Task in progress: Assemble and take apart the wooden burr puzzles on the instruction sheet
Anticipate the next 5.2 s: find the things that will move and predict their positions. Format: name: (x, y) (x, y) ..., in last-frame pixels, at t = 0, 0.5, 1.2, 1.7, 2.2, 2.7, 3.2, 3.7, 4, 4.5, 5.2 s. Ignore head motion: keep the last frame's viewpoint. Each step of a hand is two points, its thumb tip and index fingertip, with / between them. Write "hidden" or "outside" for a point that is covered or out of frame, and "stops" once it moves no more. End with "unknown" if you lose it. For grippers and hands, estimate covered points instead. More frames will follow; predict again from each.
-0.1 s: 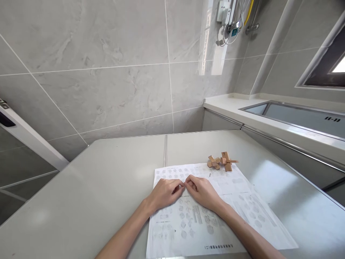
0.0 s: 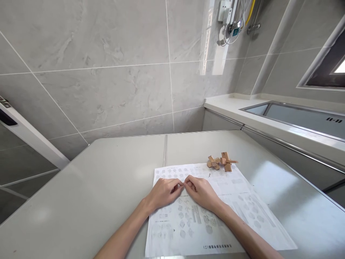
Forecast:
brown flat-slat burr puzzle: (226, 161) (226, 161) (226, 161) (226, 161) (226, 161) (226, 158) (226, 153) (181, 178) stops
left hand: (182, 187)/(182, 190) (175, 180)/(177, 182) (176, 181)/(177, 183) (179, 184)/(180, 187) (181, 186)/(182, 190) (180, 186)/(181, 190) (180, 186)/(181, 190) (187, 196)/(181, 165) (189, 201)/(185, 170) (187, 194)/(181, 170) (188, 195)/(176, 161)
right hand: (186, 183)/(188, 188) (185, 185)/(186, 190) (185, 186)/(186, 191) (183, 181)/(187, 187) (215, 156)/(213, 168) (223, 154)/(221, 164) (219, 154)/(217, 163) (185, 185)/(185, 192) (186, 188)/(190, 196) (190, 172)/(190, 186) (187, 176)/(192, 188)

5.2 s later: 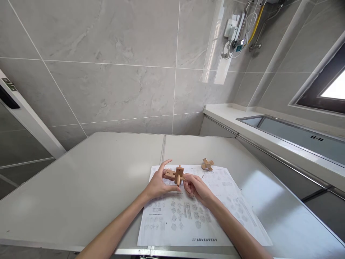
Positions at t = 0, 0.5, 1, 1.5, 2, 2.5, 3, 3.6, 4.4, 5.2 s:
brown flat-slat burr puzzle: (178, 176) (179, 172) (185, 170) (182, 176) (181, 177) (183, 177) (186, 178) (185, 176) (186, 175) (181, 183)
brown notched wooden slat: hidden (175, 173) (168, 170) (161, 169) (160, 169) (159, 169) (159, 169) (159, 169) (159, 169) hidden
brown notched wooden slat: hidden hidden (180, 165) (176, 176) (175, 178) (175, 176) (177, 178) (177, 176) (176, 175) (171, 178)
left hand: (182, 191)/(174, 160) (178, 179)/(175, 176) (170, 167)/(169, 169) (163, 167)/(162, 169) (170, 169)/(171, 173) (177, 181)/(177, 177) (178, 183)/(178, 179) (178, 182)/(177, 178) (176, 180)/(175, 177) (173, 177)/(169, 172)
right hand: (183, 174)/(186, 185) (184, 172)/(186, 182) (190, 169)/(189, 174) (186, 170)/(189, 182) (186, 171)/(185, 176) (188, 171)/(181, 170) (188, 170)/(184, 170) (187, 173)/(184, 168) (191, 168)/(187, 165) (184, 174)/(187, 174)

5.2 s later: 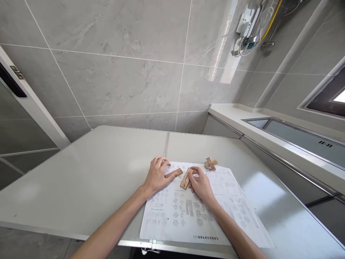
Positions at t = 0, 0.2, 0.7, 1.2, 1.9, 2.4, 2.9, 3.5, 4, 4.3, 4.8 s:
brown flat-slat burr puzzle: (186, 179) (185, 179) (180, 178) (174, 170) (165, 166) (166, 162) stops
pale block burr puzzle: (211, 165) (211, 165) (211, 165) (211, 165) (211, 165) (211, 165) (209, 164) (182, 169) (177, 174) stops
brown notched wooden slat: (175, 174) (174, 174) (176, 173) (171, 168) (165, 165) (161, 162) stops
left hand: (175, 173)/(172, 168) (171, 167)/(170, 165) (175, 171)/(177, 166) (175, 174)/(176, 165) (174, 174)/(177, 164) (178, 181)/(184, 179) (179, 181)/(184, 182) (180, 176)/(176, 160) (182, 187)/(182, 170) (181, 192)/(183, 174) (185, 190)/(180, 173)
right hand: (188, 171)/(190, 171) (187, 173)/(189, 171) (185, 178)/(185, 172) (182, 182)/(180, 170) (184, 180)/(182, 173) (193, 171)/(202, 161) (201, 167)/(210, 160) (189, 168)/(187, 174) (183, 177)/(178, 178) (181, 184)/(180, 190) (180, 181)/(181, 179)

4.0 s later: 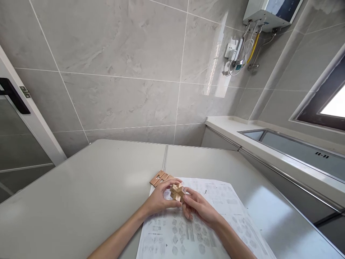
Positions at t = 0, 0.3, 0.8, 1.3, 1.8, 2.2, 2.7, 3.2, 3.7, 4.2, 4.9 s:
pale block burr puzzle: (177, 192) (178, 196) (178, 195) (177, 193) (175, 190) (175, 189) (175, 185) (175, 188) (178, 189) (176, 189) (172, 188)
left hand: (182, 207)/(182, 187) (182, 213)/(184, 191) (186, 211)/(180, 190) (185, 206)/(178, 189) (183, 200)/(179, 184) (181, 198)/(177, 184) (180, 193)/(176, 181) (182, 200)/(179, 183) (177, 199)/(173, 184) (177, 197)/(177, 181) (166, 179)/(164, 169)
right hand: (184, 196)/(178, 197) (182, 204)/(181, 210) (181, 200)/(182, 197) (179, 201)/(180, 193) (182, 191)/(179, 190) (183, 191)/(178, 191) (185, 190)/(187, 192) (182, 192)/(180, 190) (188, 185)/(186, 190) (182, 193)/(186, 197) (182, 193)/(181, 197)

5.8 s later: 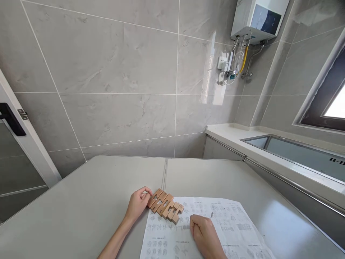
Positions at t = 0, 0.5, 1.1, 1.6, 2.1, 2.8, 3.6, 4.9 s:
brown flat-slat burr puzzle: (165, 205) (165, 205) (165, 205) (165, 205) (165, 205) (166, 203) (166, 195) (181, 186)
brown notched wooden slat: (154, 198) (154, 198) (154, 198) (154, 198) (154, 198) (156, 195) (160, 192) (170, 190)
brown notched wooden slat: (159, 201) (159, 201) (159, 201) (159, 201) (159, 201) (161, 199) (163, 192) (176, 185)
left hand: (149, 195)/(150, 198) (151, 192)/(151, 197) (152, 192)/(151, 198) (153, 192)/(152, 197) (154, 190)/(154, 196) (165, 200)/(156, 197) (162, 192)/(158, 196) (181, 183)/(173, 185)
right hand: (197, 229)/(196, 236) (202, 234)/(199, 239) (208, 219)/(207, 227) (209, 219)/(206, 229) (210, 219)/(206, 226) (212, 218)/(207, 224) (212, 219)/(207, 223) (203, 207)/(202, 208)

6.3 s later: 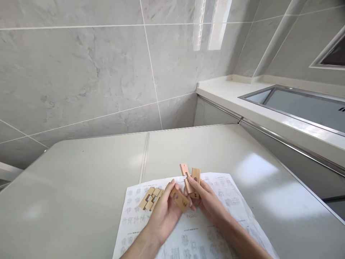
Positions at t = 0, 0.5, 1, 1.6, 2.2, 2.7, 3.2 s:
brown notched wooden slat: (180, 199) (165, 188) (166, 185) (177, 194) (180, 195) stops
left hand: (175, 179)/(178, 191) (169, 179)/(170, 186) (168, 177)/(170, 190) (183, 190)/(185, 200) (184, 192)/(183, 197) (183, 193)/(182, 198) (179, 189)/(181, 200)
right hand: (190, 177)/(188, 191) (187, 178)/(190, 196) (186, 181)/(186, 191) (199, 169)/(183, 172) (196, 175)/(183, 168) (194, 182)/(186, 172) (193, 185)/(187, 171)

